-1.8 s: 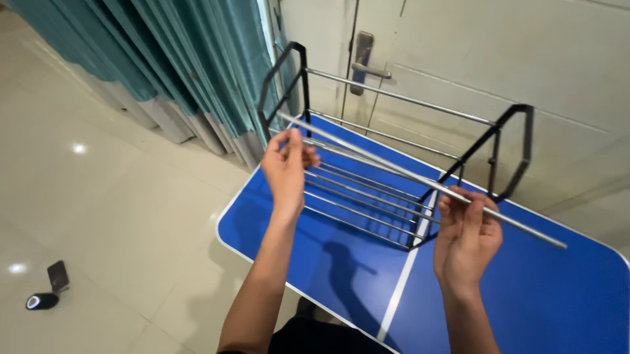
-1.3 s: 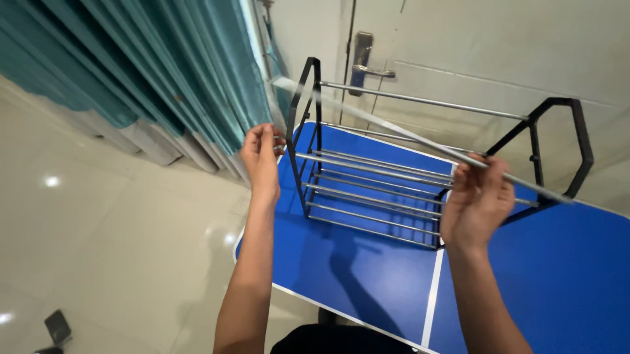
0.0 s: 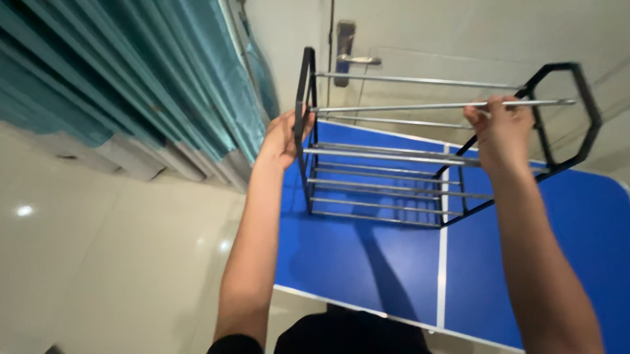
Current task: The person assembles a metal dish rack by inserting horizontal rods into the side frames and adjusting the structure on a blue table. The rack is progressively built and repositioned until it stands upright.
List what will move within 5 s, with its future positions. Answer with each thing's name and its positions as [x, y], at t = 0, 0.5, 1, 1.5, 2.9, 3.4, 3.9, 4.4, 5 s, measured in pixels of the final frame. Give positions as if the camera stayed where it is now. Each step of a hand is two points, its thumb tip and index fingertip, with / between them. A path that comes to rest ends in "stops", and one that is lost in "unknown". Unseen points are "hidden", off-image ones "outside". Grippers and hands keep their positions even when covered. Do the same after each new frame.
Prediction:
black-framed metal rack: [404, 152] [405, 151] [401, 150] [440, 147] [462, 140] [445, 141] [419, 151] [410, 146] [404, 152]
silver metal rod: [443, 105] [434, 107] [431, 113] [453, 114] [435, 117] [432, 116] [432, 120] [427, 110] [428, 113]
left hand: [299, 107]/[306, 109] [306, 111]/[311, 110] [298, 103]/[301, 108] [373, 138]/[371, 132] [444, 127]/[472, 117] [380, 117]/[381, 101] [286, 125]/[305, 106] [292, 148]/[308, 134] [296, 161]/[311, 152]
right hand: [495, 95]/[496, 96] [483, 100]/[474, 105] [499, 117]/[501, 132] outside/[616, 132] [558, 139]/[547, 127] [559, 138]/[557, 126] [557, 139]/[547, 121] [533, 166]/[504, 153] [525, 177]/[492, 163]

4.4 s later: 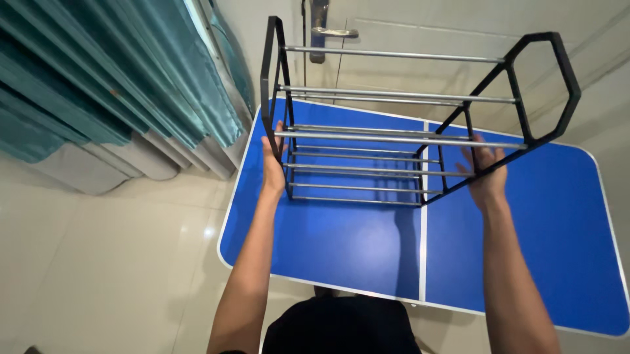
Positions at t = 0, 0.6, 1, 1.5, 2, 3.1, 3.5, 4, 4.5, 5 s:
black-framed metal rack: [379, 133] [374, 139] [376, 141] [377, 143] [368, 144] [359, 171] [363, 173] [359, 175] [359, 178] [360, 168]
left hand: [262, 139]/[279, 123] [268, 152]/[285, 142] [269, 162]/[280, 156] [269, 176]/[280, 167] [285, 191]/[279, 179] [287, 209]/[293, 212] [281, 221]/[290, 220] [272, 239]/[280, 234] [282, 271]/[282, 257] [289, 239]/[279, 230]
right hand: [501, 146]/[475, 135] [494, 158]/[464, 145] [478, 167]/[451, 158] [470, 177]/[445, 167] [484, 182]/[460, 174] [464, 202]/[446, 211] [447, 218]/[434, 221] [454, 236]/[448, 234] [435, 271]/[429, 261] [471, 250]/[462, 240]

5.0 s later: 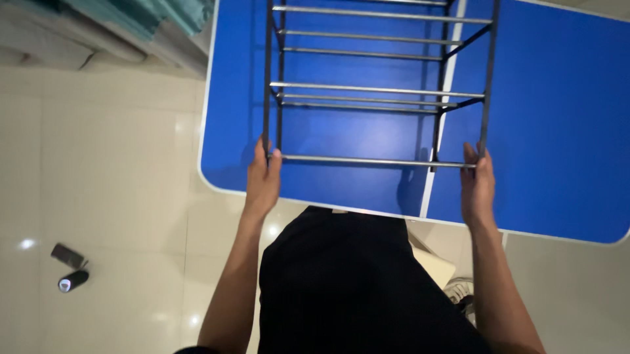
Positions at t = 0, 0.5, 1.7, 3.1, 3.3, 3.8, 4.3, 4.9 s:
black-framed metal rack: [372, 54] [372, 61] [375, 54] [394, 25] [397, 27] [395, 39] [399, 30] [391, 22]
left hand: [276, 148]/[264, 133] [272, 146]/[276, 156] [286, 63]/[271, 87] [268, 92]/[262, 81] [273, 101]/[266, 88] [282, 114]/[271, 98] [285, 111]/[265, 82] [222, 58]/[239, 39]
right hand: [487, 160]/[478, 146] [494, 162]/[464, 156] [472, 74]/[460, 87] [506, 96]/[509, 82] [492, 107]/[505, 91] [485, 110]/[488, 100] [481, 112]/[524, 60] [568, 39]/[542, 23]

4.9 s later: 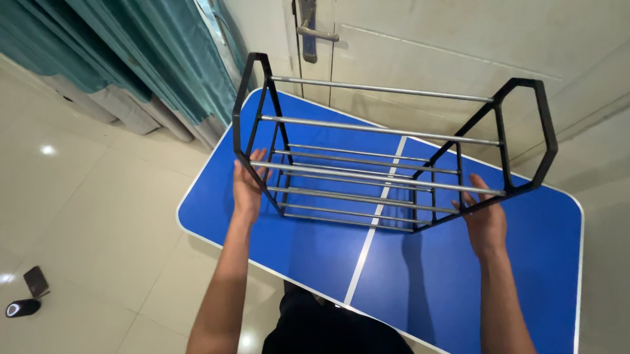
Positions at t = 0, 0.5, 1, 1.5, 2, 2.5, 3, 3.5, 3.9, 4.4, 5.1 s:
black-framed metal rack: [366, 160] [372, 158] [366, 162] [366, 161] [370, 162] [375, 156] [375, 154] [375, 154] [382, 159] stops
silver metal rod: [379, 130] [387, 125] [382, 131] [380, 128] [387, 131] [391, 123] [389, 122] [389, 122] [402, 123] [392, 129] [400, 124]
left hand: [241, 164]/[257, 153] [259, 155]/[270, 146] [241, 186]/[223, 170] [260, 161]/[250, 146] [275, 184]/[265, 167] [281, 191]/[279, 179] [274, 192]/[258, 174] [273, 163]/[220, 133] [276, 137]/[251, 109] [267, 163]/[260, 140] [282, 199]/[275, 184]
right hand: [492, 191]/[477, 178] [486, 179]/[473, 168] [526, 221]/[538, 208] [493, 203]/[520, 184] [454, 213]/[482, 195] [431, 227]/[446, 207] [433, 231]/[453, 211] [488, 205]/[530, 184] [534, 185]/[564, 164] [505, 197]/[504, 173] [422, 225]/[431, 211]

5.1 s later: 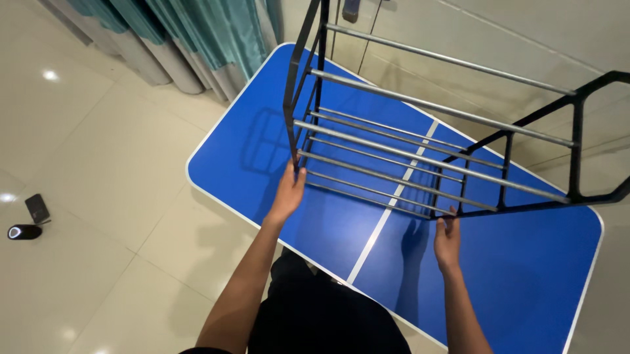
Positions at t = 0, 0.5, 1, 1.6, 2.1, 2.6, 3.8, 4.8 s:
black-framed metal rack: [408, 143] [411, 148] [413, 161] [411, 157] [375, 187] [371, 192] [368, 190] [385, 175]
silver metal rod: [440, 108] [449, 113] [442, 138] [448, 108] [397, 118] [389, 131] [391, 131] hidden
left hand: [303, 167]/[298, 150] [308, 186]/[301, 174] [296, 175]/[294, 155] [291, 158]/[298, 148] [305, 138]/[307, 126] [296, 163]/[291, 148] [273, 208]/[276, 205] [280, 234]/[274, 215]
right hand: [440, 219]/[452, 206] [427, 220]/[435, 207] [443, 233]/[461, 221] [504, 244]/[507, 234] [468, 209]/[465, 203] [460, 220]/[469, 210] [429, 267]/[425, 264] [414, 289]/[426, 270]

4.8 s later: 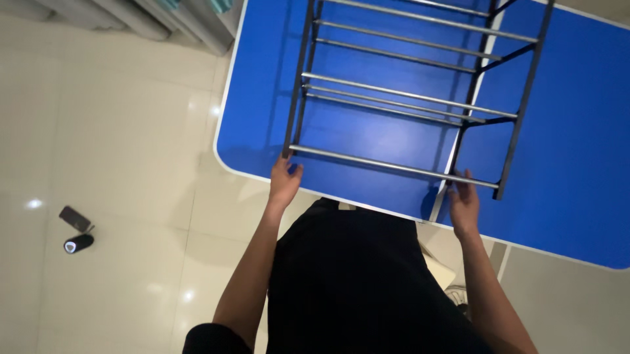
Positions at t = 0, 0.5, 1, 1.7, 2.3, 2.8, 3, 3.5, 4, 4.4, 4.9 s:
black-framed metal rack: [408, 69] [405, 66] [396, 63] [407, 57] [404, 62] [419, 52] [430, 34] [431, 31] [439, 43] [438, 22] [437, 24]
left hand: [301, 164]/[290, 145] [284, 146]/[290, 144] [275, 129]/[278, 122] [306, 58]/[304, 75] [297, 67]/[294, 79] [293, 74]/[292, 71] [286, 78]/[287, 56] [291, 87]/[287, 63] [285, 92]/[286, 55] [282, 47]/[270, 4] [297, 38]/outside
right hand: [453, 191]/[465, 170] [504, 193]/[494, 170] [507, 178]/[503, 163] [514, 109]/[497, 112] [504, 115]/[507, 104] [523, 121]/[518, 109] [521, 129]/[525, 113] [487, 137]/[497, 124] [488, 135]/[498, 121] [518, 138]/[554, 98] [513, 117]/[565, 80]

